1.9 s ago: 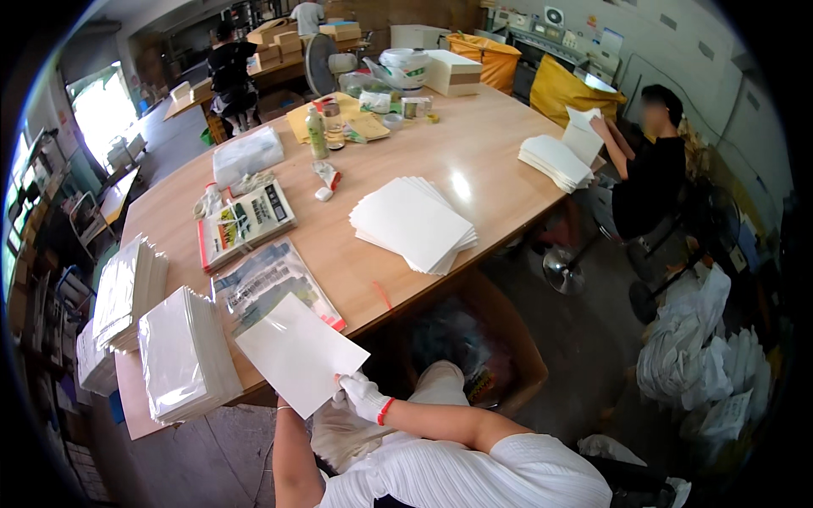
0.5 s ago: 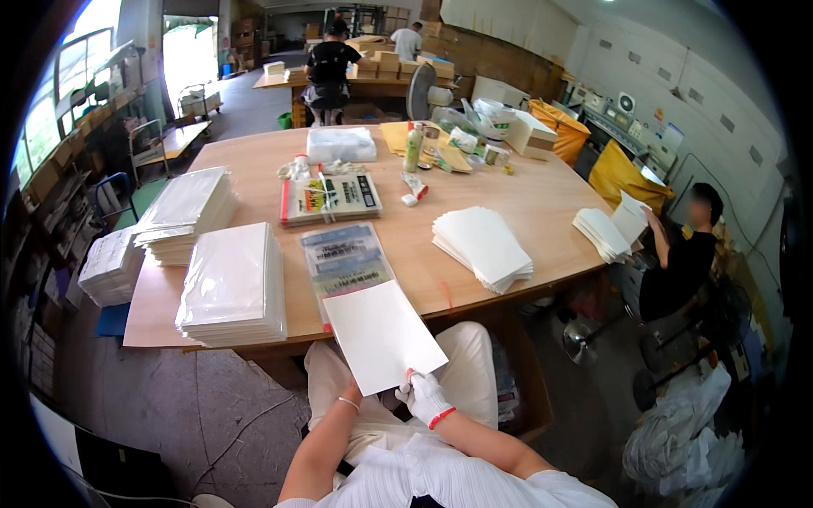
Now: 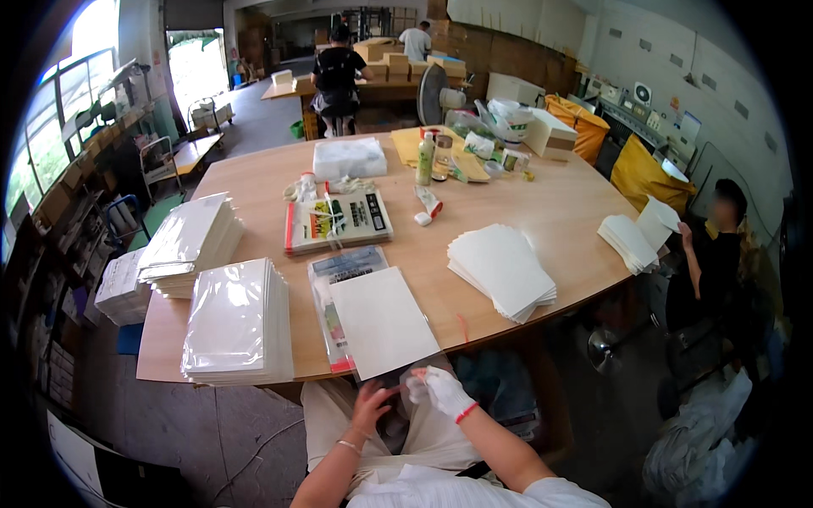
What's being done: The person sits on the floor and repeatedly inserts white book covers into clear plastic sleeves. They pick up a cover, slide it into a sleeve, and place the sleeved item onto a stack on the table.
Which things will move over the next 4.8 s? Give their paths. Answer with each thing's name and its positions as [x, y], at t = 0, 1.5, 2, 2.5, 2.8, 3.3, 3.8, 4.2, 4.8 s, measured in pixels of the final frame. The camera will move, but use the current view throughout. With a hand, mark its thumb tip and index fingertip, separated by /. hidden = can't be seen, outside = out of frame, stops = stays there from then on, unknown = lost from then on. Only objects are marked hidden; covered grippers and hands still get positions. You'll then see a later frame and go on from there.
white paper cover: [384, 321] [384, 321] [386, 326] [386, 327] [354, 321] [237, 316] [230, 314] stops
clear printed plastic sleeve: [384, 324] [390, 326] [386, 327] [386, 327] [355, 322] [237, 316] [230, 314] stops
white paper cover: [507, 269] [507, 269] [507, 269] [507, 269] [507, 269] [507, 269] [507, 269] [512, 267] [428, 363]
left hand: [378, 387]/[379, 380] [352, 399]/[349, 383] [362, 387]/[355, 386] [355, 375]/[355, 374] [327, 369]/[320, 357] [194, 368]/[189, 347] [191, 357]/[185, 344] [361, 350]/[362, 336] [347, 331]/[347, 323]
right hand: [424, 374]/[419, 377] [520, 404]/[523, 402] [445, 358]/[447, 357] [439, 358]/[444, 356] [406, 367]/[404, 356] [293, 354]/[289, 348] [526, 321]/[529, 309] [552, 279]/[544, 288] [480, 380]/[471, 370]

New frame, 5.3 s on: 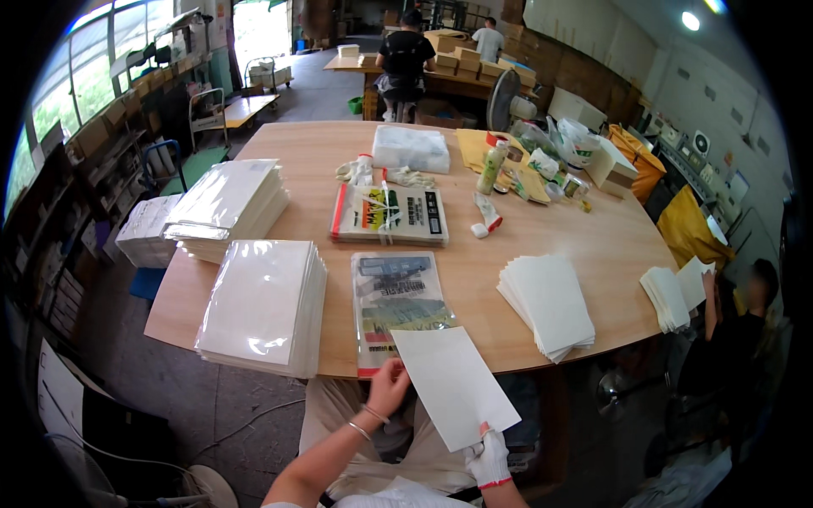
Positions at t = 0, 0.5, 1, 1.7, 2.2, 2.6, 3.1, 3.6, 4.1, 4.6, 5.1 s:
white paper cover: [453, 385] [423, 330] [425, 331] [425, 331] [422, 341] [414, 350] [256, 296] stops
clear printed plastic sleeve: [401, 305] [422, 335] [423, 333] [420, 335] [419, 342] [412, 350] [256, 296] stops
white paper cover: [553, 304] [553, 304] [553, 304] [553, 304] [553, 304] [553, 304] [553, 304] [553, 304] [554, 301] [442, 407] [451, 385]
clear printed plastic sleeve: hidden hidden hidden hidden hidden hidden [408, 313] [408, 313] [404, 310] [401, 311] [396, 298]
left hand: [409, 372]/[408, 363] [427, 404]/[429, 401] [382, 399]/[394, 402] [376, 401]/[379, 388] [367, 384]/[359, 385] [375, 383]/[371, 374] [196, 332]/[196, 318] [267, 355]/[268, 350] [382, 354]/[381, 346] [378, 341]/[379, 330] [378, 335]/[379, 336]
right hand: [484, 425]/[483, 423] [458, 384]/[452, 381] [397, 407]/[401, 405] [480, 399]/[483, 387] [463, 382]/[470, 385] [450, 397]/[449, 384] [288, 343]/[287, 339] [545, 358]/[553, 343] [587, 322]/[582, 329] [503, 422]/[492, 409] [489, 423]/[490, 406]

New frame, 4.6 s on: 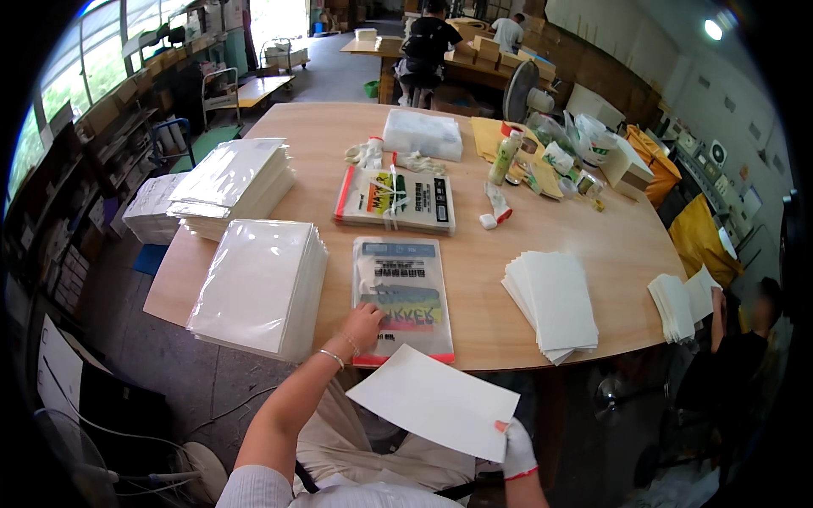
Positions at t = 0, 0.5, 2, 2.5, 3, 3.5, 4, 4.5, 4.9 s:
white paper cover: [436, 401] [447, 379] [417, 324] [416, 324] [412, 331] [355, 303] [248, 279] stops
clear printed plastic sleeve: [401, 298] [397, 285] [417, 327] [422, 325] [419, 330] [358, 304] [249, 279] stops
left hand: [376, 328]/[378, 317] [376, 322]/[377, 323] [372, 389]/[385, 392] [377, 394]/[379, 381] [366, 376]/[360, 379] [297, 350]/[295, 339] [188, 310]/[180, 294] [353, 361]/[357, 353] [382, 343]/[386, 329]
right hand: [497, 422]/[487, 407] [482, 422]/[485, 404] [535, 379]/[533, 378] [474, 394]/[477, 383] [463, 374]/[472, 376] [403, 367]/[400, 352] [338, 338]/[335, 329] [549, 350]/[562, 340] [596, 328]/[582, 337]

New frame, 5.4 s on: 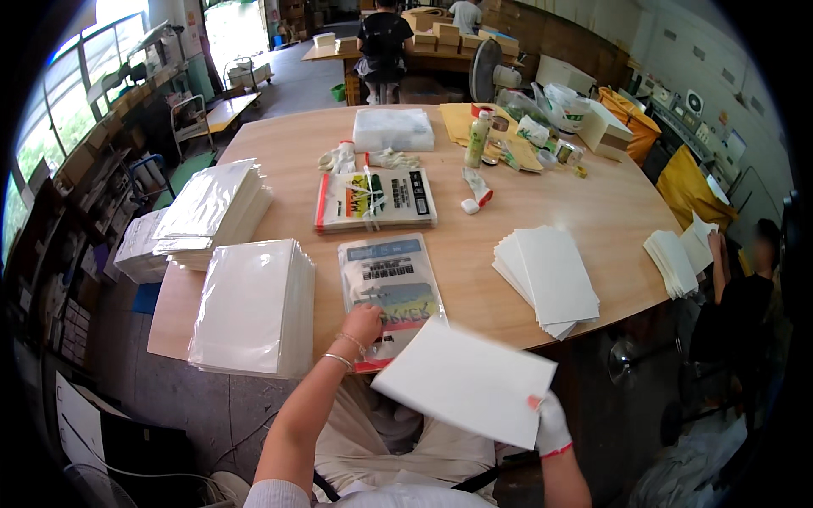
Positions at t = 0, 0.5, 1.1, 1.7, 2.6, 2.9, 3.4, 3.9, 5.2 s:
white paper cover: [467, 382] [446, 378] [427, 362] [412, 320] [410, 320] [408, 323] [406, 333] [240, 304] [244, 308]
clear printed plastic sleeve: [390, 292] [388, 288] [411, 321] [412, 322] [410, 321] [409, 323] [407, 333] [240, 305] [244, 308]
left hand: [377, 320]/[380, 314] [368, 333]/[372, 336] [433, 402]/[432, 391] [385, 394]/[397, 393] [377, 395]/[380, 388] [372, 372]/[364, 374] [364, 368]/[359, 357] [189, 347]/[179, 330] [377, 447]/[438, 435]
right hand: [532, 396]/[523, 379] [490, 415]/[490, 399] [458, 406]/[454, 403] [406, 400]/[408, 394] [471, 378]/[471, 368] [462, 358]/[468, 361] [449, 376]/[449, 364] [278, 358]/[277, 350] [593, 300]/[590, 301]

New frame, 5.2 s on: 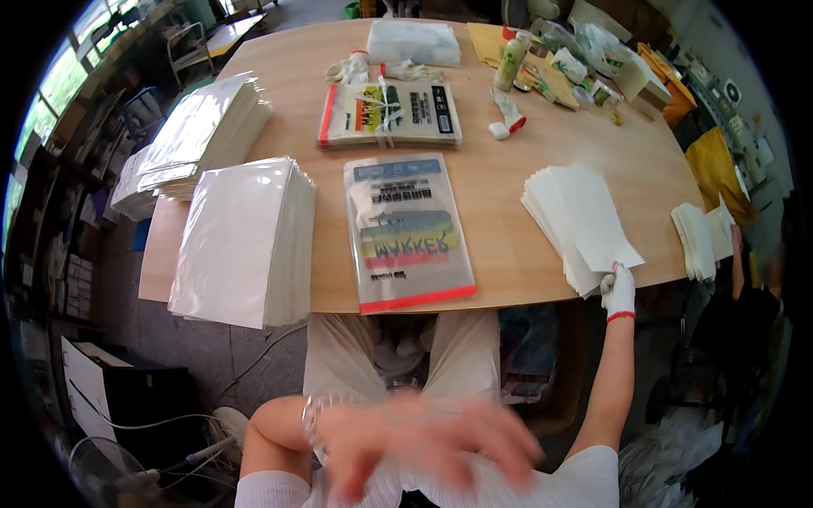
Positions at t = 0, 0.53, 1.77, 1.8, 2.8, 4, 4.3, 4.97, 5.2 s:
white paper cover: [594, 221] [473, 357] [439, 291] [436, 282] [424, 256] [425, 272] [337, 253] [227, 245] [227, 245]
clear printed plastic sleeve: [408, 232] [401, 227] [431, 260] [433, 263] [424, 259] [426, 273] [337, 253] [227, 245] [227, 245]
thin red backing strip: [418, 300] hidden hidden hidden [604, 315] hidden hidden hidden hidden
left hand: [386, 473]/[467, 460] [388, 258]/[390, 252] [442, 339]/[443, 328] [441, 342]/[440, 331] [378, 339]/[395, 341] [374, 319]/[372, 312] [279, 325]/[271, 306] [165, 303]/[146, 291] [306, 332]/[306, 323]
right hand: [618, 259]/[615, 259] [544, 380]/[535, 355] [466, 356]/[461, 351] [462, 344]/[455, 341] [594, 319]/[592, 321] [472, 327]/[473, 314] [402, 321]/[398, 303] [435, 302]/[437, 301] [576, 296]/[588, 285]

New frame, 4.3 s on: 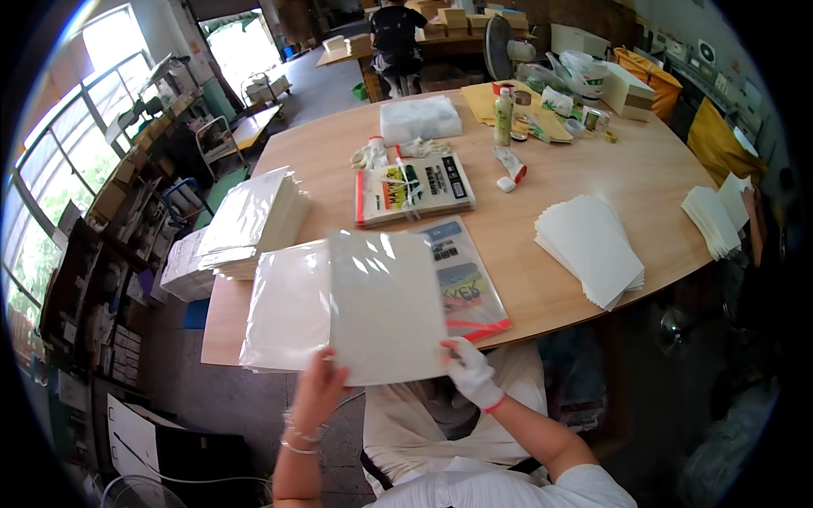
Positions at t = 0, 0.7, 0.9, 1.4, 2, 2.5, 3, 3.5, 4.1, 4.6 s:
white paper cover: [387, 307] [293, 307] stops
clear printed plastic sleeve: [387, 307] [293, 307] stops
white paper cover: [596, 249] [596, 249] [596, 249] [598, 246] [577, 293] [502, 347] [509, 353] [470, 304] stops
clear printed plastic sleeve: hidden [446, 284] [446, 284] [446, 284] [442, 282] [437, 272] [440, 277] [476, 308] [468, 303] [467, 306]
left hand: [342, 366]/[335, 352] [237, 355]/[219, 344] [365, 371]/[366, 364] [438, 342]/[440, 326] [430, 312]/[432, 306] [424, 309]/[423, 312] [461, 342]/[441, 325] [493, 379]/[495, 372] [439, 379]/[453, 380] [429, 381]/[433, 379]
right hand: [448, 359]/[443, 343] [475, 339]/[477, 339] [604, 312]/[612, 299] [611, 300]/[617, 291] [620, 320]/[616, 305] [545, 385]/[544, 372] [547, 395]/[547, 381] [499, 357]/[496, 352] [452, 385]/[455, 379] [605, 380]/[607, 379]

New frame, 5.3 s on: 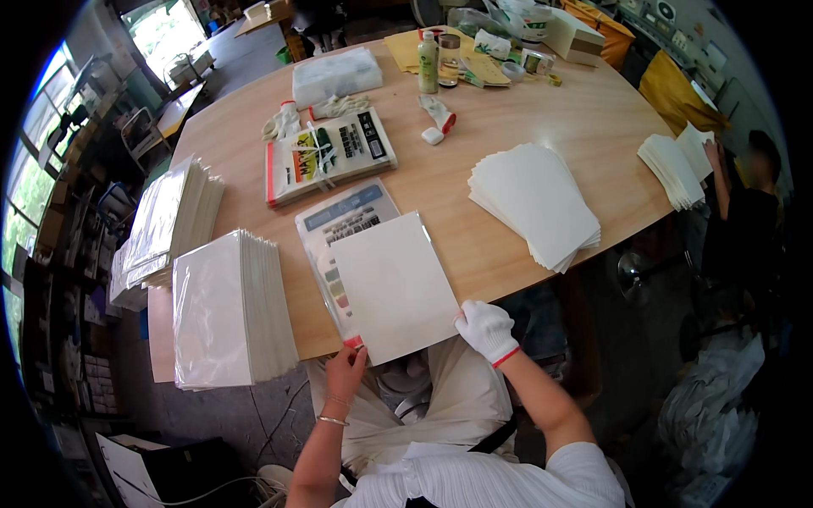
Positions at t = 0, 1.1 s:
white paper cover: [396, 287] [216, 309]
clear printed plastic sleeve: [396, 287] [216, 309]
left hand: [362, 350]/[359, 357] [182, 370]/[170, 357]
right hand: [462, 315]/[472, 316] [324, 344]/[323, 340]

